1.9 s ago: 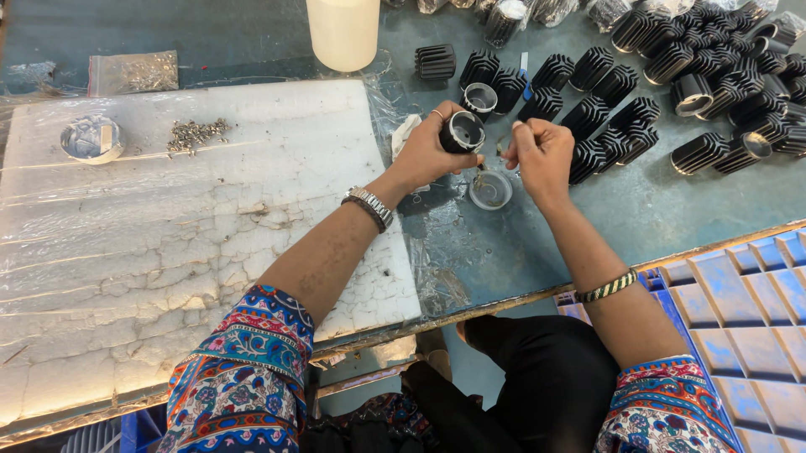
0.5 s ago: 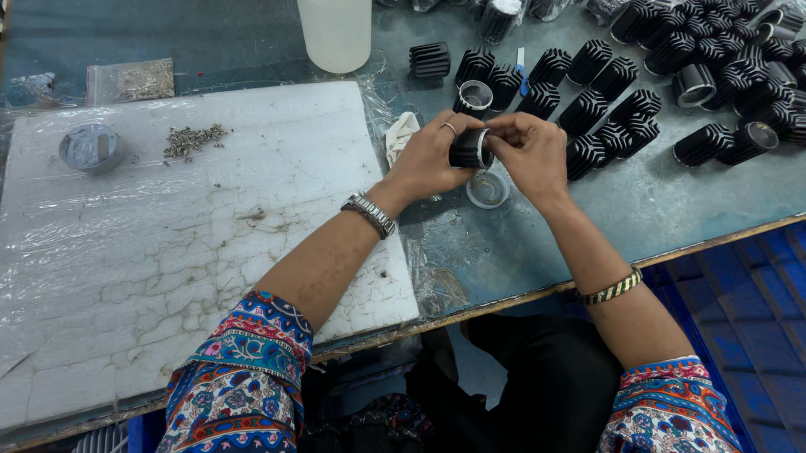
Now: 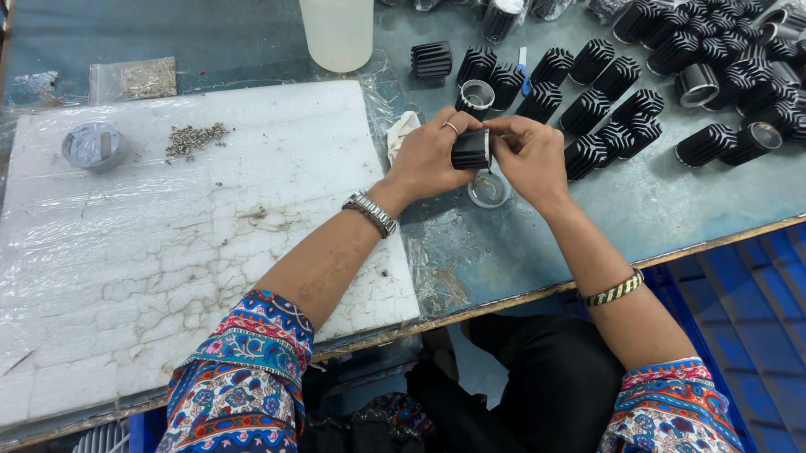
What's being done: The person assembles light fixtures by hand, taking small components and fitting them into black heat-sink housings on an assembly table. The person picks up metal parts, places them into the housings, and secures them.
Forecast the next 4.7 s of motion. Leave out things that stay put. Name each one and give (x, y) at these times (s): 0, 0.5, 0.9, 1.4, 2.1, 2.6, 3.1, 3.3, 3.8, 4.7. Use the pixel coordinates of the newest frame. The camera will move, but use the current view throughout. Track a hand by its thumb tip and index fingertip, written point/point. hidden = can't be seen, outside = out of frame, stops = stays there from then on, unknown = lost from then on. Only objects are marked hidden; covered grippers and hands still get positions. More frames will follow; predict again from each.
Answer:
black finned heat-sink housing: (471, 148) (472, 151) (475, 154) (476, 154) (476, 150) (475, 150) (474, 147) (461, 130) (466, 129) (458, 134)
left hand: (474, 168)/(476, 129) (473, 172)/(475, 132) (477, 171)/(478, 133) (474, 171)/(478, 134) (476, 170)/(476, 129) (477, 168)/(480, 129) (477, 168)/(477, 128) (475, 150)/(460, 107) (462, 145)/(475, 102) (457, 154)/(468, 115)
right hand: (493, 138)/(487, 124) (493, 141)/(485, 126) (489, 143)/(487, 131) (485, 143)/(488, 133) (488, 143)/(490, 115) (487, 143)/(487, 120) (499, 136)/(494, 113) (500, 125)/(491, 114) (495, 127)/(498, 132) (470, 165)/(462, 142)

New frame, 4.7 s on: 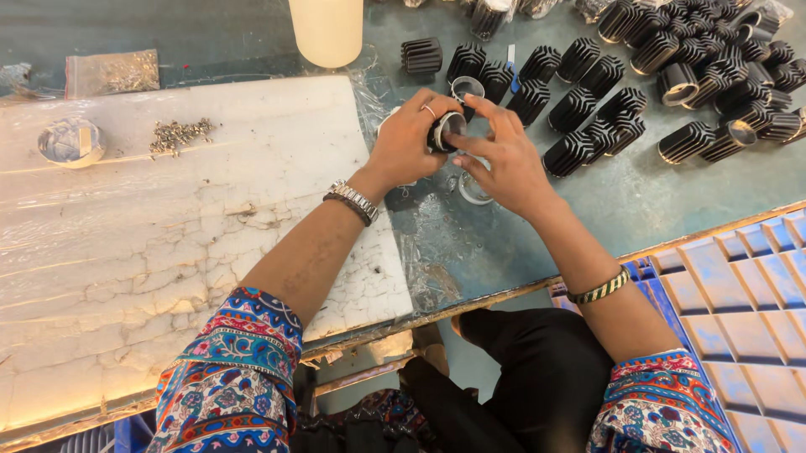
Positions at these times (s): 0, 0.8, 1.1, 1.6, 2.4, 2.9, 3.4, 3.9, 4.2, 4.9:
right hand: (458, 164)/(450, 140) (476, 152)/(479, 141) (475, 154)/(468, 142) (453, 162)/(457, 145) (439, 170)/(450, 167) (446, 161)/(455, 146) (499, 145)/(488, 138) (475, 195)/(474, 185) (500, 167)/(491, 157) (500, 155)/(484, 146)

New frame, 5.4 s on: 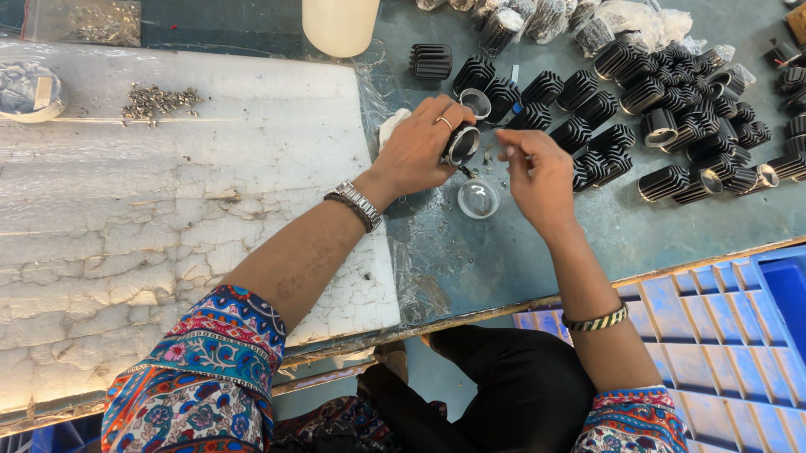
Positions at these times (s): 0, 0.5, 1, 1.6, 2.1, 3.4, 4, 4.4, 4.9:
black finned heat-sink housing: (461, 145) (459, 148) (463, 149) (465, 151) (476, 160) (427, 102) (450, 128) (455, 134) (457, 160)
blade with blue handle: (515, 89) (515, 89) (515, 89) (515, 89) (515, 89) (515, 89) (558, 61) (588, 41) (501, 159)
left hand: (454, 159)/(468, 119) (458, 158)/(471, 122) (462, 170)/(475, 123) (463, 164)/(478, 122) (466, 158)/(484, 128) (448, 119)/(426, 86) (456, 151)/(453, 105) (459, 155)/(459, 110) (454, 183)/(461, 142)
right hand: (508, 147)/(499, 136) (491, 161)/(494, 152) (461, 176)/(463, 164) (470, 174)/(476, 169) (483, 160)/(496, 136) (567, 66)/(574, 78) (521, 70)/(535, 62) (592, 19)/(584, 16) (504, 157)/(507, 158)

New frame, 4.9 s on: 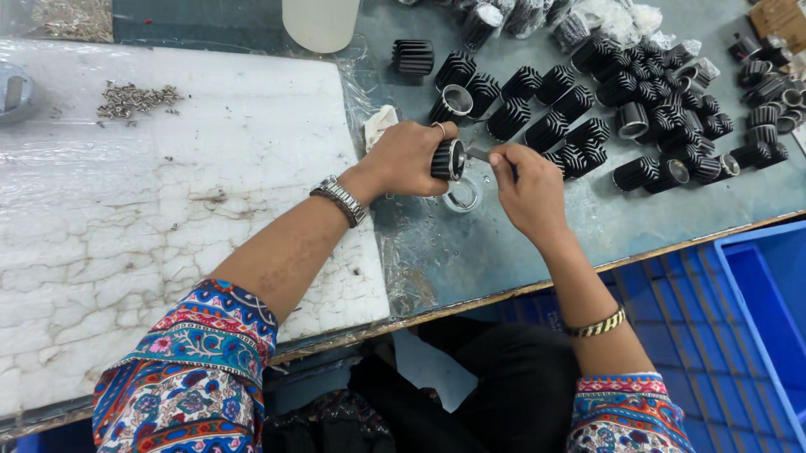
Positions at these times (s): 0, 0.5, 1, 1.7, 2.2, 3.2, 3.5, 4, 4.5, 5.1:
black finned heat-sink housing: (447, 160) (443, 159) (446, 160) (446, 164) (445, 166) (421, 116) (429, 124) (449, 154) stops
blade with blue handle: (491, 159) (476, 164) (480, 169) (483, 170) (483, 172) (494, 152) (513, 158) (497, 163) (493, 162) (494, 173)
small round clear plastic dish: (462, 194) (462, 194) (462, 194) (462, 194) (462, 194) (467, 172) (474, 172) stops
left hand: (445, 183)/(451, 142) (448, 184)/(451, 144) (448, 180)/(452, 146) (446, 182)/(449, 147) (442, 182)/(451, 147) (432, 136)/(424, 99) (437, 140)/(436, 106) (452, 169)/(456, 134) (452, 176)/(455, 138) (451, 177)/(455, 139)
right hand: (493, 156)/(496, 157) (473, 162)/(484, 174) (471, 173)/(481, 181) (474, 168)/(479, 166) (473, 173)/(477, 170) (488, 154)/(479, 145) (511, 162)/(502, 144) (488, 161)/(494, 160) (484, 162)/(494, 157) (481, 171)/(486, 168)

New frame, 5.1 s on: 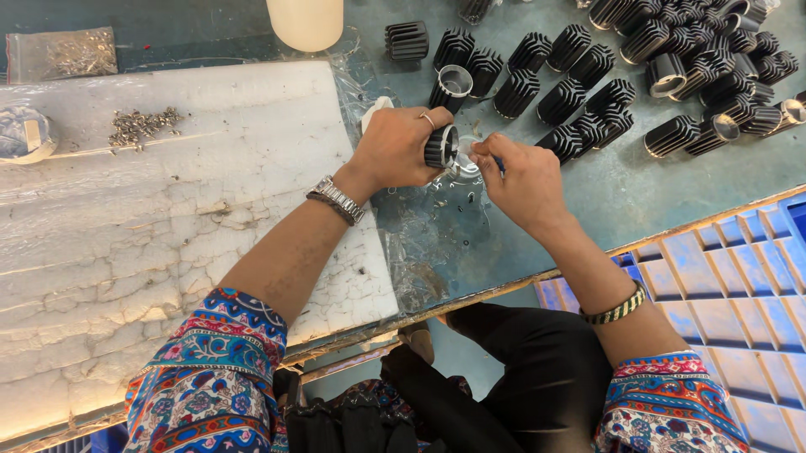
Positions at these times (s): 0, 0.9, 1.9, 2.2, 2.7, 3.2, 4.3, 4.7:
black finned heat-sink housing: (441, 146) (441, 147) (444, 140) (443, 139) (443, 135) (445, 135) (486, 171) (485, 179)
blade with blue handle: (484, 157) (479, 163) (496, 158) (549, 137) outside (519, 16) stops
left hand: (446, 165)/(446, 126) (447, 163)/(448, 122) (445, 153)/(453, 111) (446, 156)/(451, 116) (449, 154)/(450, 111) (450, 151)/(453, 109) (474, 184)/(490, 145) (470, 181)/(489, 153)
right hand: (475, 156)/(480, 151) (473, 161)/(475, 158) (505, 158)/(500, 149) (547, 143)/(547, 123) outside (529, 64)/(536, 80) (492, 168)/(490, 159) (485, 170)/(489, 159)

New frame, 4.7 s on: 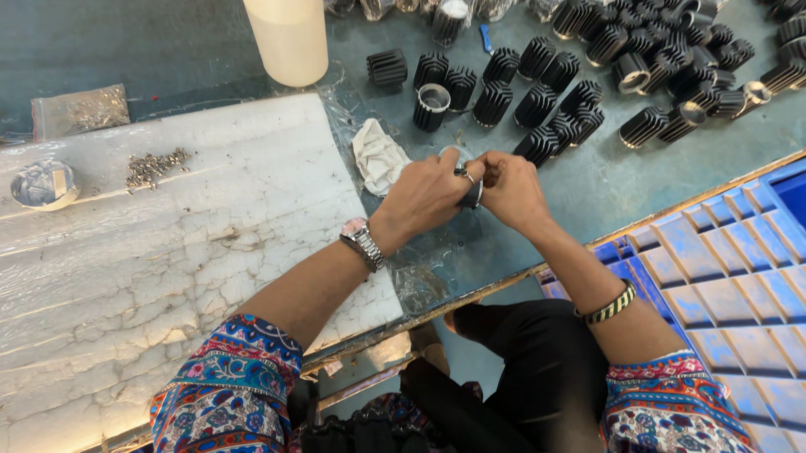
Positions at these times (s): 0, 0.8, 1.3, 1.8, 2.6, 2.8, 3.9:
black finned heat-sink housing: (470, 191) (452, 187) (446, 186) (442, 188) (445, 193) stops
left hand: (456, 194)/(470, 167) (455, 205)/(453, 163) (452, 205)/(452, 164) (448, 208)/(448, 169) (450, 212)/(451, 176) stops
right hand: (470, 183)/(473, 172) (477, 184)/(466, 176) (470, 196)/(463, 177) (463, 199)/(458, 180) (466, 193)/(460, 183) (466, 194)/(460, 185) (473, 186)/(462, 182)

